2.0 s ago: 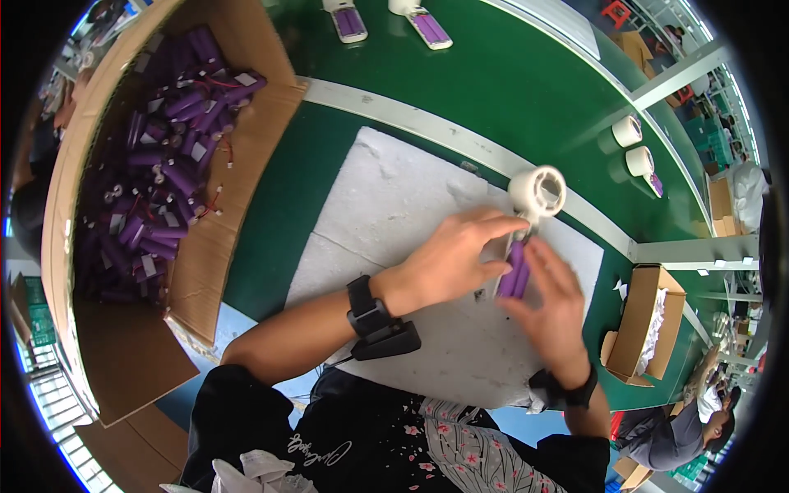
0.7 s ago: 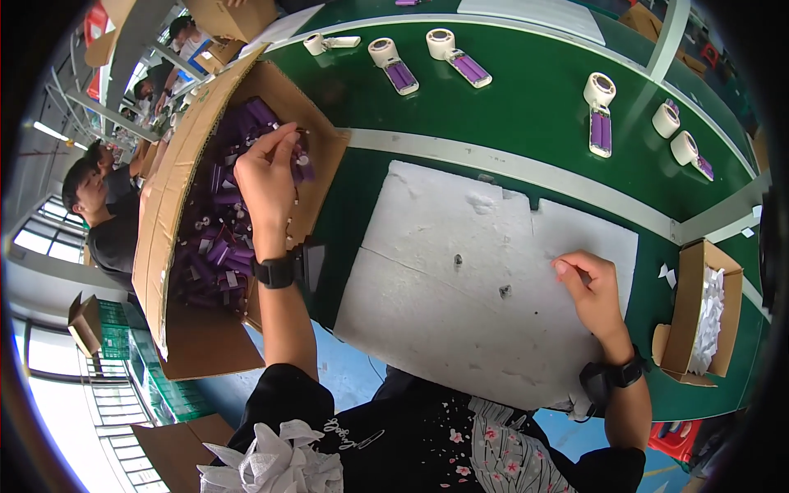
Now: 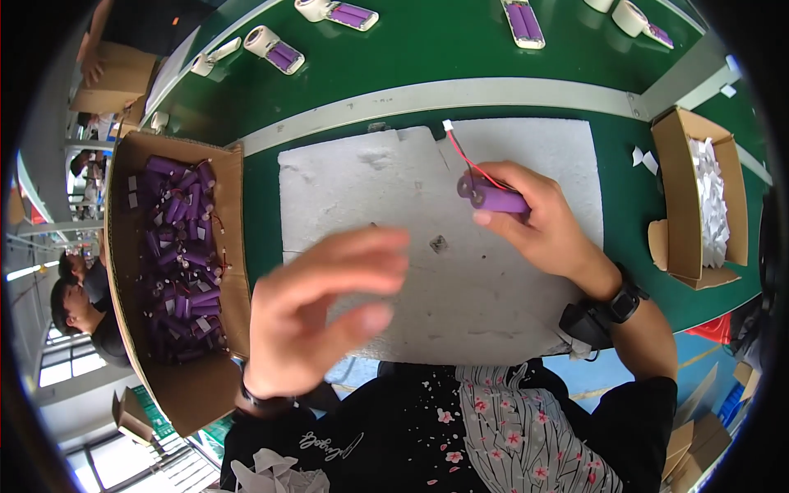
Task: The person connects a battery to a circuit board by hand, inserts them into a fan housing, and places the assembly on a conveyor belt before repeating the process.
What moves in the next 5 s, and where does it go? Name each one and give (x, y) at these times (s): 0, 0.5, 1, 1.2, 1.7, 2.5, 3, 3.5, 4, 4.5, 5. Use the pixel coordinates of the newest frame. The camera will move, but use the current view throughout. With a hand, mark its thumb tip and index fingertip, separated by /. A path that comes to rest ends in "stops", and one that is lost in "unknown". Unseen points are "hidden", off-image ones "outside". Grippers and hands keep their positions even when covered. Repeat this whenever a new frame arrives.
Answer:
purple battery pack with red lead: (496, 197) (506, 179) (468, 187) (478, 184) (483, 189) (495, 196) (487, 187) (486, 206) (443, 180) (450, 187) (497, 225)
left hand: (399, 311)/(412, 273) (511, 185)/(501, 137) (479, 170)/(484, 143) (488, 181)/(501, 153) (484, 192)/(507, 156) (493, 203)/(520, 166) (485, 190)/(514, 162) (501, 212)/(517, 168) (463, 175)/(452, 126) (482, 204)/(476, 177) (511, 255)/(517, 240)
right hand: (478, 226)/(473, 176) (487, 195)/(493, 136) (489, 205)/(498, 181) (484, 229)/(499, 223) (487, 220)/(493, 218) (506, 234)/(506, 229) (491, 228)/(496, 222) (502, 221)/(499, 213) (521, 200)/(523, 206) (536, 162)/(528, 137) (487, 242)/(483, 173)

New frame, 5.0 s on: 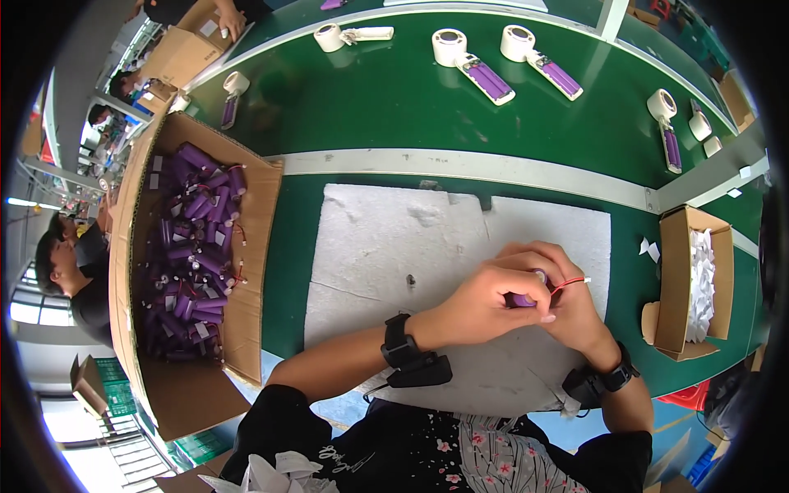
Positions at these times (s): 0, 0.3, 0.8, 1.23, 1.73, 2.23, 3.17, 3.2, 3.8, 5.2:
purple battery pack with red lead: (526, 293) (552, 268) (552, 270) (545, 266) (566, 251) (543, 284) (533, 306) (531, 307) (523, 322) (549, 315)
white handheld fan housing: (351, 36) (351, 36) (375, 34) (380, 42) (516, 249) (525, 270) (518, 264) (518, 264) (518, 264) (514, 274)
small green circuit board: hidden hidden hidden hidden hidden (492, 275) (497, 291) (495, 293) (495, 296) (513, 293)
left hand: (534, 320)/(544, 308) (549, 260)/(554, 170) (390, 42)/(357, 27) (384, 49)/(373, 48) (490, 246)/(487, 234) (496, 303)/(496, 262) (489, 304)/(512, 279) (487, 301)/(511, 280) (494, 312)/(504, 295) (504, 307)/(518, 275)
right hand: (513, 306)/(523, 246) (527, 299)/(534, 252) (533, 293)/(544, 260) (521, 283)/(535, 263) (535, 246)/(542, 244) (519, 283)/(538, 268) (520, 299)/(530, 290) (521, 300)/(528, 292) (517, 319)/(517, 304) (533, 303)/(534, 289)

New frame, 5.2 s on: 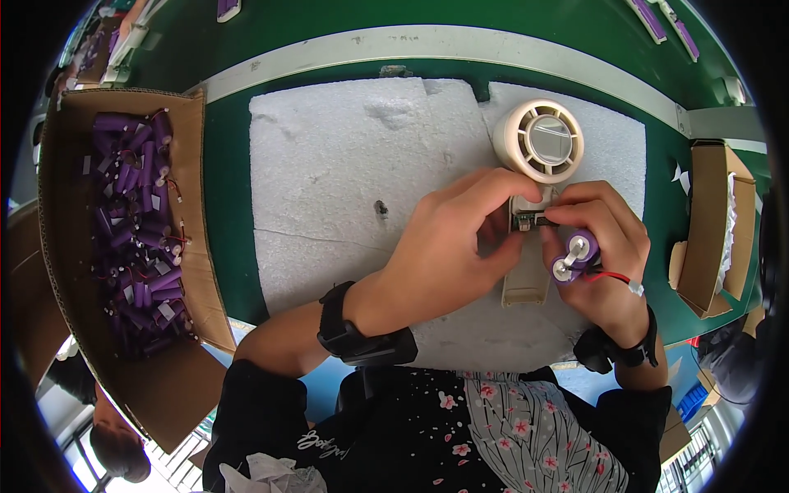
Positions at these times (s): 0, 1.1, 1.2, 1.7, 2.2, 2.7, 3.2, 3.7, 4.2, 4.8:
purple battery pack with red lead: (576, 255) (582, 218) (594, 212) (620, 207) (605, 238) (587, 280) (600, 253) (581, 250) (587, 236) (583, 225)
white handheld fan housing: (533, 197) (536, 199) (536, 199) (537, 203) (518, 175) (527, 178) stops
small green circuit board: (526, 221) (546, 216) (547, 215) (541, 221) (527, 190) (541, 195) (539, 195) (535, 197) (533, 197) (528, 194)
left hand: (514, 238)/(535, 196) (512, 231)/(544, 219) (514, 232)/(545, 218) (513, 237)/(548, 216) (500, 209)/(525, 179) (517, 227)/(541, 191) (518, 222)/(538, 191) (507, 221)/(535, 189) (509, 217)/(535, 189) (517, 214)/(541, 188)
right hand: (552, 233)/(558, 219) (553, 224)/(566, 196) (552, 218)/(573, 185) (620, 177)/(597, 165) (557, 217)/(564, 219) (547, 234)/(554, 270) (554, 224)/(556, 212) (544, 234)/(544, 226) (547, 232)/(544, 223) (542, 223)/(538, 218)

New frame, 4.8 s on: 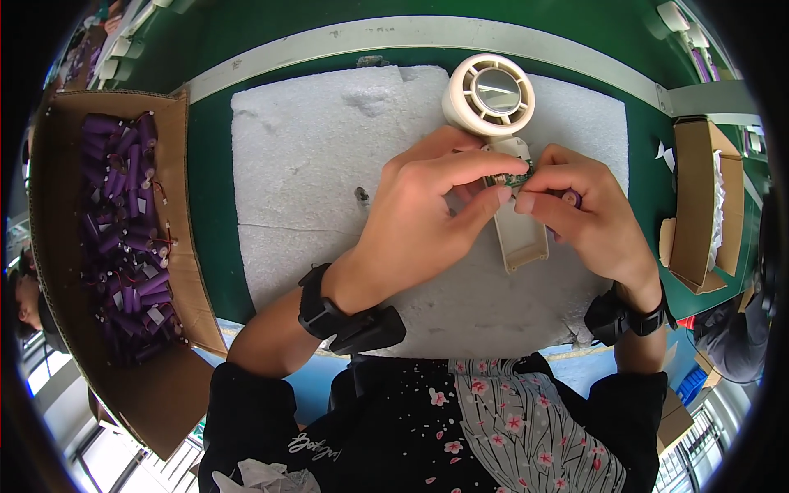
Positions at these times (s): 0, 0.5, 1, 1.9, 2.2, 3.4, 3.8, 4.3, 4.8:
purple battery pack with red lead: (567, 205) (564, 225) (573, 225) (577, 201) (576, 205) (562, 231) (557, 232) (556, 218) (542, 254)
white handheld fan housing: (507, 158) (505, 160) (505, 159) (507, 161) (508, 162) (510, 173) (509, 183) (511, 180) (479, 150)
small green circuit board: (509, 176) (511, 178) (514, 178) (518, 182) (520, 182) (516, 197) (516, 210) (500, 189) (482, 167)
left hand: (499, 197)/(522, 169) (494, 192)/(518, 168) (487, 198)/(516, 168) (494, 207)/(521, 168) (498, 204)/(522, 167) (481, 211)/(524, 180) (480, 217)/(522, 190) (486, 216)/(527, 191) (461, 187)/(498, 157)
right hand: (526, 205)/(521, 201) (521, 215)/(518, 206) (529, 211)/(527, 200) (529, 207)/(528, 204) (531, 204)/(529, 205) (522, 215)/(530, 201) (524, 222)/(526, 183) (521, 215)/(527, 181) (552, 305)/(516, 185)

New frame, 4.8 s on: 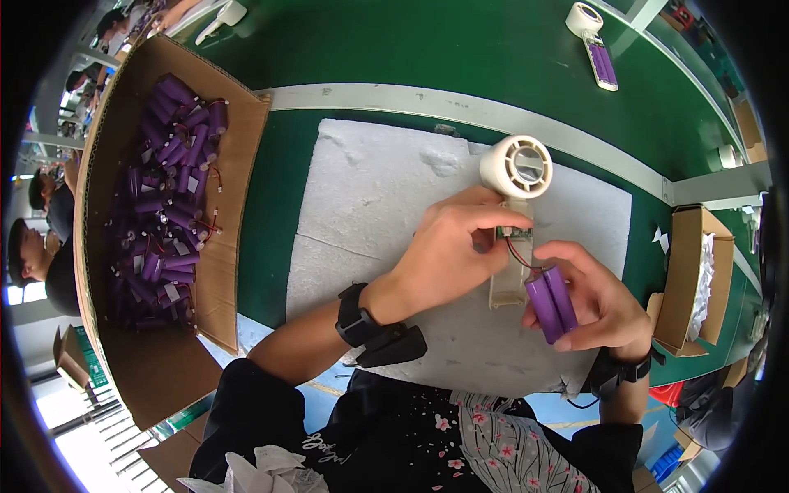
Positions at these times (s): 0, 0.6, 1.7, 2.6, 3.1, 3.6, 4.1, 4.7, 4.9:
purple battery pack with red lead: (551, 303) (553, 305) (509, 293) (510, 294) (509, 295) (504, 291) (501, 273) (525, 286) (530, 286)
white handheld fan housing: (514, 217) (508, 216) (508, 219) (508, 223) (509, 224) (508, 222) (502, 212) (526, 227) (531, 228)
small green circuit board: (514, 230) (512, 234) (519, 232) (519, 237) (513, 238) (502, 239) (502, 230) (523, 251) (529, 251)
left hand: (494, 244)/(528, 224) (489, 248)/(522, 219) (491, 237)/(520, 221) (486, 247)/(520, 229) (494, 264)/(525, 224) (491, 276)/(519, 226) (495, 264)/(517, 218) (518, 284)/(541, 239) (516, 280)/(541, 238)
right hand: (554, 344)/(538, 248) (564, 353)/(528, 252) (520, 321)/(516, 259) (525, 311)/(522, 270) (524, 311)/(523, 271) (516, 312)/(522, 236) (509, 298)/(521, 231) (528, 261)/(538, 260) (529, 282)/(539, 266)

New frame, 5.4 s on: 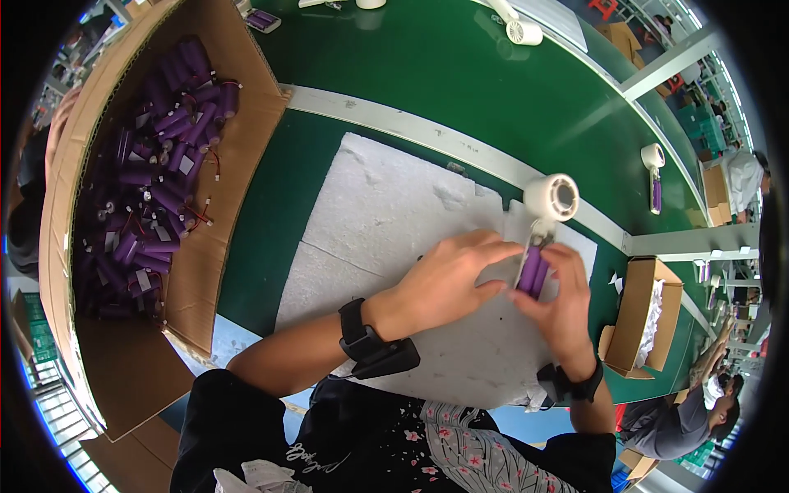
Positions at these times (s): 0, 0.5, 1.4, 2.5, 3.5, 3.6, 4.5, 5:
purple battery pack with red lead: (533, 271) (664, 201) stops
white handheld fan housing: (541, 230) (659, 181) stops
white handheld fan housing: (513, 21) (513, 21) (372, 13) (631, 275) (631, 298) stops
white handheld fan housing: (345, 2) (345, 2) (321, 10) (621, 346) (507, 336) (511, 348) (532, 281) (524, 282)
purple battery pack with red lead: hidden hidden hidden hidden (542, 362) (546, 366) (540, 320) (545, 317)
left hand: (498, 286)/(521, 250) (500, 277)/(510, 260) (507, 269)/(503, 266) (211, 151)/(177, 127) (590, 313)/(591, 283) (598, 328)/(595, 307) (494, 310)/(509, 284) (499, 312)/(516, 283)
right hand: (520, 288)/(547, 249) (556, 55)/(563, 36) (360, 23)/(365, 7) (628, 259)/(626, 258) (540, 293)/(531, 268) (542, 296)/(538, 271) (516, 301)/(522, 293) (513, 307)/(524, 287)

